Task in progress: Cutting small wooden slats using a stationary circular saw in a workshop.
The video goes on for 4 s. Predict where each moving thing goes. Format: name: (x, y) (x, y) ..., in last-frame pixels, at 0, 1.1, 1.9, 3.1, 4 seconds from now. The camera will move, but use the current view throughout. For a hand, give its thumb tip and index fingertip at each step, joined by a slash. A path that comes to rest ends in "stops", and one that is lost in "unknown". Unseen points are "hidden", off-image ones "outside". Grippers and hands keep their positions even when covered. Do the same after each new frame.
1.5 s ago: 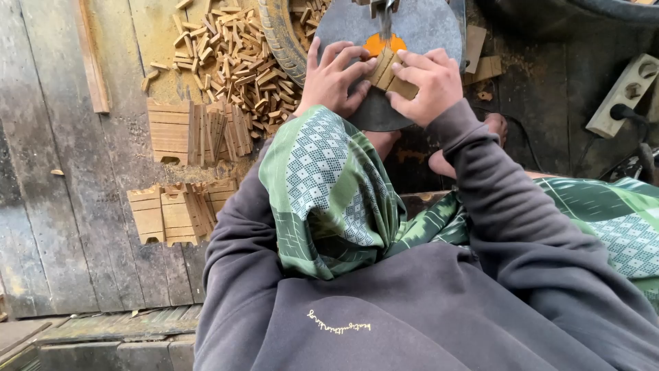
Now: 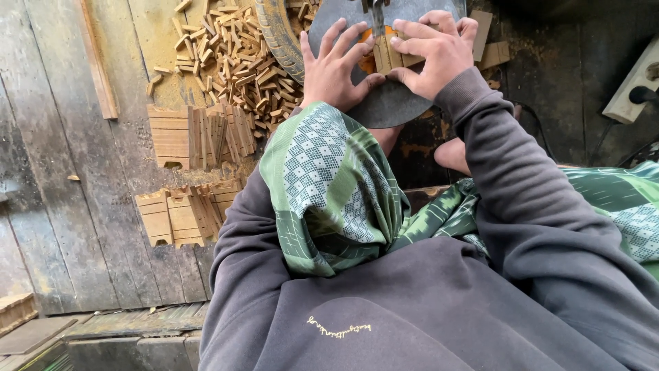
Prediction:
grooved wooden slat: (393, 52) (393, 47) (392, 43) (392, 30) (377, 24)
left hand: (383, 78)/(375, 39) (381, 72)/(372, 34) (379, 67)/(372, 31) (380, 63)/(369, 27) (372, 54)/(353, 53)
right hand: (389, 73)/(392, 48) (390, 67)/(391, 43) (388, 63)/(391, 39) (388, 49)/(387, 30) (387, 35)/(388, 17)

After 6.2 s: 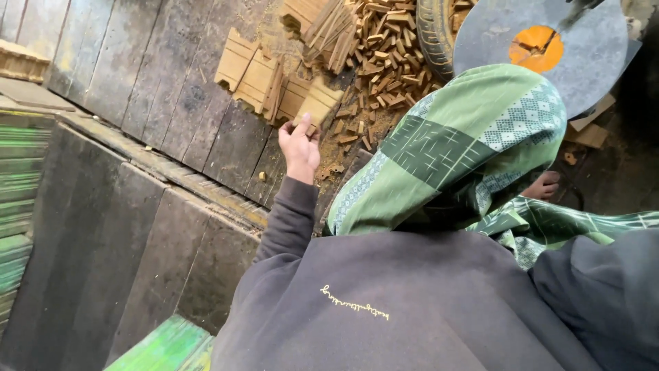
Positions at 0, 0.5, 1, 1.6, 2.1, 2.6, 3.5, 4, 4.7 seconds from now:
grooved wooden slat: (317, 105) (294, 101) stops
grooved wooden slat: (598, 107) (598, 107) (598, 107) hidden hidden (591, 133) (526, 81) (526, 77) (526, 75)
left hand: (306, 113)/(292, 121) (286, 112)/(268, 126) (326, 115)/(324, 118) (424, 64)/(422, 61) (502, 73)/(512, 55) (510, 75)/(520, 52) (501, 80)/(525, 50) (510, 78)/(528, 53) (511, 76)/(527, 53)

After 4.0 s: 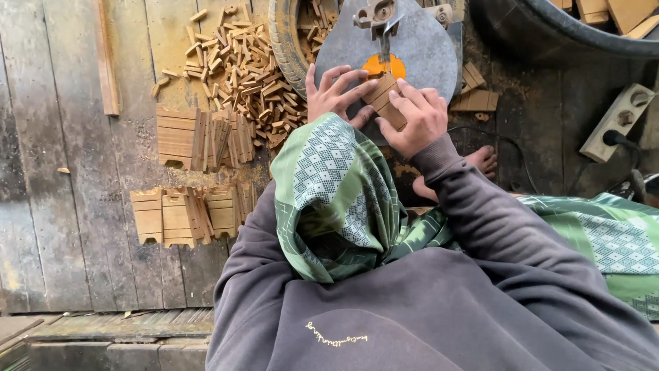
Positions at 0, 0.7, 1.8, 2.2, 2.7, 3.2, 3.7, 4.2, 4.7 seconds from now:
grooved wooden slat: (387, 101) (386, 99) (387, 93) (386, 91) (393, 82) (395, 80) (393, 78) stops
left hand: (375, 108)/(376, 82) (375, 107)/(375, 83) (374, 103)/(374, 82) (373, 107)/(372, 84) (379, 103)/(376, 70) (385, 102)/(380, 63) (383, 100)/(380, 61) stops
right hand: (381, 120)/(392, 96) (380, 117)/(390, 96) (378, 111)/(389, 91) (381, 111)/(389, 93) (398, 103)/(392, 82) (393, 97)/(393, 76) (393, 94)/(393, 75) stops

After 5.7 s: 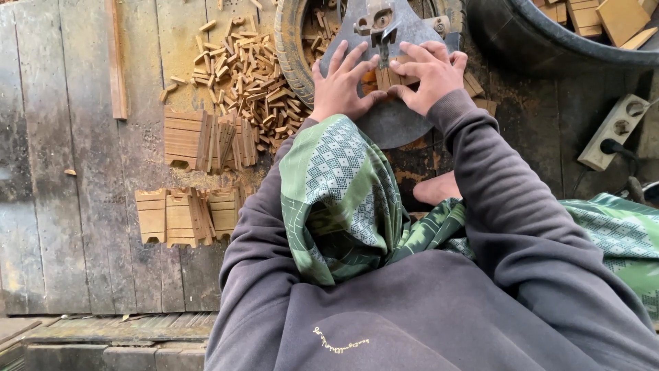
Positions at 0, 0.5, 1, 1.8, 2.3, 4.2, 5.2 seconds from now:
grooved wooden slat: (392, 75) (391, 72) (390, 68) (381, 61) (379, 61) (339, 63) (398, 112)
left hand: (385, 95)/(378, 57) (384, 92)/(378, 57) (383, 90)/(376, 55) (375, 82)/(364, 67) (375, 82)/(370, 64) (341, 82)/(322, 61) (374, 125)/(368, 109)
right hand: (393, 90)/(393, 71) (391, 85)/(393, 72) (392, 81)/(392, 68) (395, 68)/(389, 61) (390, 64)/(395, 47) unknown

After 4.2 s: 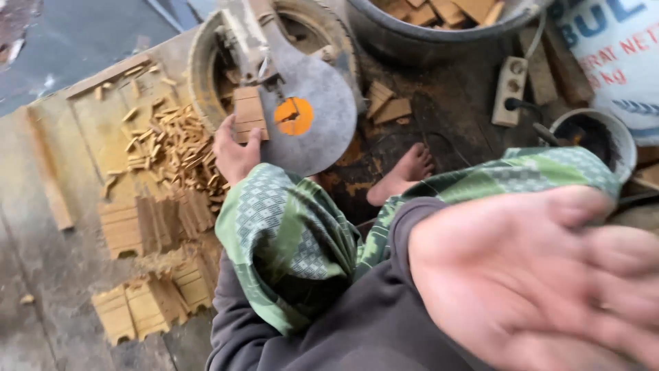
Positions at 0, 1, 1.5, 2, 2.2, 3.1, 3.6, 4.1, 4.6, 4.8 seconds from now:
grooved wooden slat: (249, 113) (306, 141) (306, 135) (305, 136) (304, 135) (301, 134) (301, 132) (300, 130) (301, 120) (300, 117)
left hand: (257, 129)/(233, 117) (291, 159)/(281, 147) (298, 145)/(285, 125) (295, 144)/(285, 127) (295, 145)/(284, 128) (292, 139)/(283, 127) (291, 137)/(282, 127) (286, 136)/(283, 128) (293, 132)/(288, 108) (297, 132)/(287, 114)

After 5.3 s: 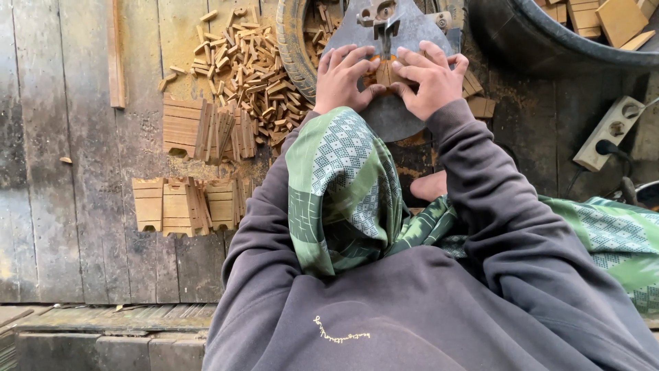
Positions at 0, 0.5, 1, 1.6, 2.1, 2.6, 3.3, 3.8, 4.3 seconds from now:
grooved wooden slat: (393, 74) (393, 70) (393, 64) (393, 55) (390, 53) (389, 52) (509, 13) (253, 154) (229, 194)
left hand: (382, 88)/(377, 67) (382, 86)/(378, 63) (383, 86)/(376, 63) (379, 77)/(367, 77) (376, 73)/(374, 62) (373, 71)/(375, 51) (304, 171)/(302, 167) (313, 149)/(204, 119) (249, 189)/(207, 185)
right hand: (395, 84)/(394, 72) (394, 82)/(392, 69) (393, 76)/(390, 65) (395, 66)/(392, 49) (394, 62)/(391, 48) (394, 60)/(391, 47) (528, 2)/(528, 9) (287, 169)/(282, 152) (581, 108)/(578, 113)

